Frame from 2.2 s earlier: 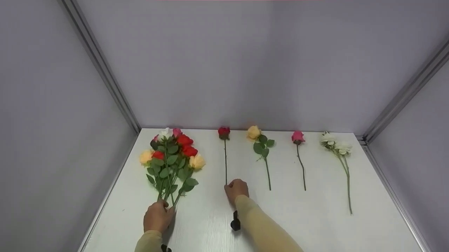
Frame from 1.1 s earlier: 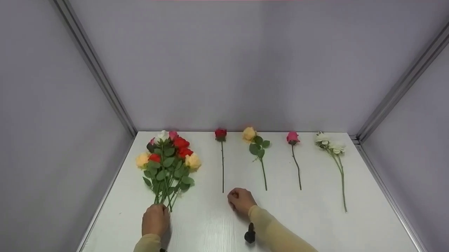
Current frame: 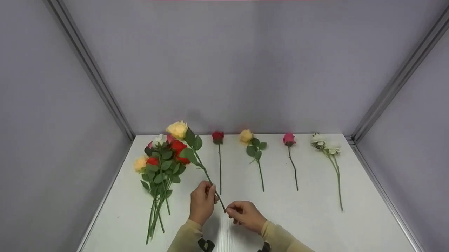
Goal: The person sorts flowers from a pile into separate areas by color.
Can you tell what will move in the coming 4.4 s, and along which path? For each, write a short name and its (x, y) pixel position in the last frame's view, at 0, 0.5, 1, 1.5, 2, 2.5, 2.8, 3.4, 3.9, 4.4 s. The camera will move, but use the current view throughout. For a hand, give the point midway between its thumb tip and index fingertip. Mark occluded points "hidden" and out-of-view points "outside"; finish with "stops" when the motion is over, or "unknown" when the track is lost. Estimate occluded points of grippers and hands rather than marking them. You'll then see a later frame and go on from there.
peach-yellow rose with leaves: (196, 157) (208, 159) (231, 151) (258, 147) (258, 152) (259, 156) stops
left hand: (214, 188) (226, 190) (211, 193) (162, 195) (151, 198) (150, 200) (151, 200) (151, 203) (153, 207) (165, 204)
right hand: (225, 212) (231, 211) (246, 199) (259, 189) stops

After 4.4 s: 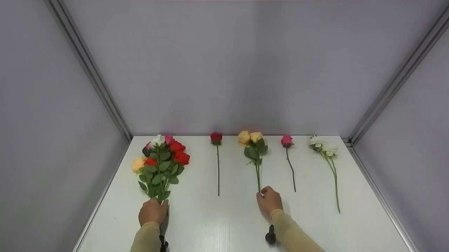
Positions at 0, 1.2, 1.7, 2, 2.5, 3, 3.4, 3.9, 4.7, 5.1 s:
white rose with leaves: (159, 166) (159, 166) (163, 161) (175, 155) (202, 148) (226, 148) (239, 153) (242, 157) (263, 150) (282, 143)
left hand: (163, 206) (162, 206) (172, 199) (183, 196) (205, 196) (226, 201) (236, 206) (239, 210) (229, 208) (208, 204)
right hand: (258, 193) (258, 195) (259, 196) (252, 199) (238, 196) (234, 193) (234, 197) (234, 200) (250, 195) (269, 187)

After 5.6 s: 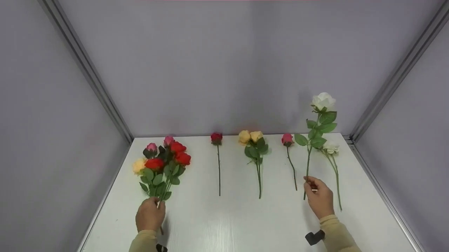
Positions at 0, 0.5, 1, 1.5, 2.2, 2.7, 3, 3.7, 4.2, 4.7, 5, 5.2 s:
white rose with leaves: (314, 136) (337, 141) (333, 149) (328, 153) stops
red rose with leaves: (154, 187) (154, 187) (154, 187) (154, 187) (154, 187) (155, 186) (155, 186) (150, 178) (195, 169) (218, 172) stops
left hand: (161, 202) (150, 206) (152, 208) (153, 209) (154, 208) (153, 208) (150, 208) (150, 196) (192, 189) (222, 193) (228, 194) (228, 195)
right hand: (304, 180) (330, 183) (336, 186) (335, 187) (339, 191) (329, 182) (307, 185) (279, 197) (263, 201) (243, 212) (237, 219) (235, 223)

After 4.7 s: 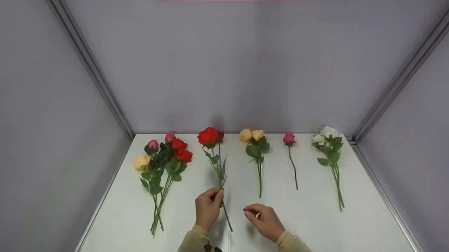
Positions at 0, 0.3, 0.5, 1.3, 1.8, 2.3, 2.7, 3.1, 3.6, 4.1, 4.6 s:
red rose with leaves: (219, 171) (221, 173) (220, 174) (231, 154) (230, 150) (225, 155) (222, 158) (224, 158) stops
left hand: (223, 192) (228, 193) (228, 193) (170, 196) (154, 204) (155, 206) (156, 207) (157, 206) (158, 208) (155, 206) (154, 202)
right hand: (243, 211) (236, 218) (235, 222) (230, 197) (224, 182) (217, 186) (216, 193) (221, 190) (223, 193) (225, 191) (228, 194)

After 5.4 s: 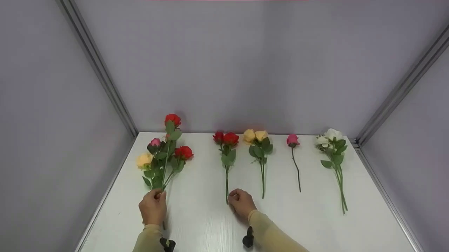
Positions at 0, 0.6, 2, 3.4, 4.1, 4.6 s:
red rose with leaves: (168, 150) (207, 146) (225, 145) (226, 156) stops
left hand: (162, 191) (205, 188) (162, 192) (153, 204) (152, 206) (157, 201)
right hand: (227, 197) (210, 208) (223, 197) (225, 198) stops

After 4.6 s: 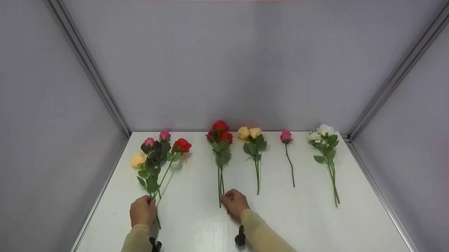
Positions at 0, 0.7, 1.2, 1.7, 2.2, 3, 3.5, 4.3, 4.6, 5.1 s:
red rose with leaves: (169, 167) (191, 157) (204, 157) (215, 160) (206, 161) (211, 157) (218, 153) (218, 162) stops
left hand: (153, 200) (186, 196) (208, 196) (221, 201) (223, 201) (202, 201) (156, 201) (152, 205) stops
right hand: (222, 197) (222, 201) (223, 205) (223, 208) (226, 215) (233, 204) (232, 193) (230, 200) stops

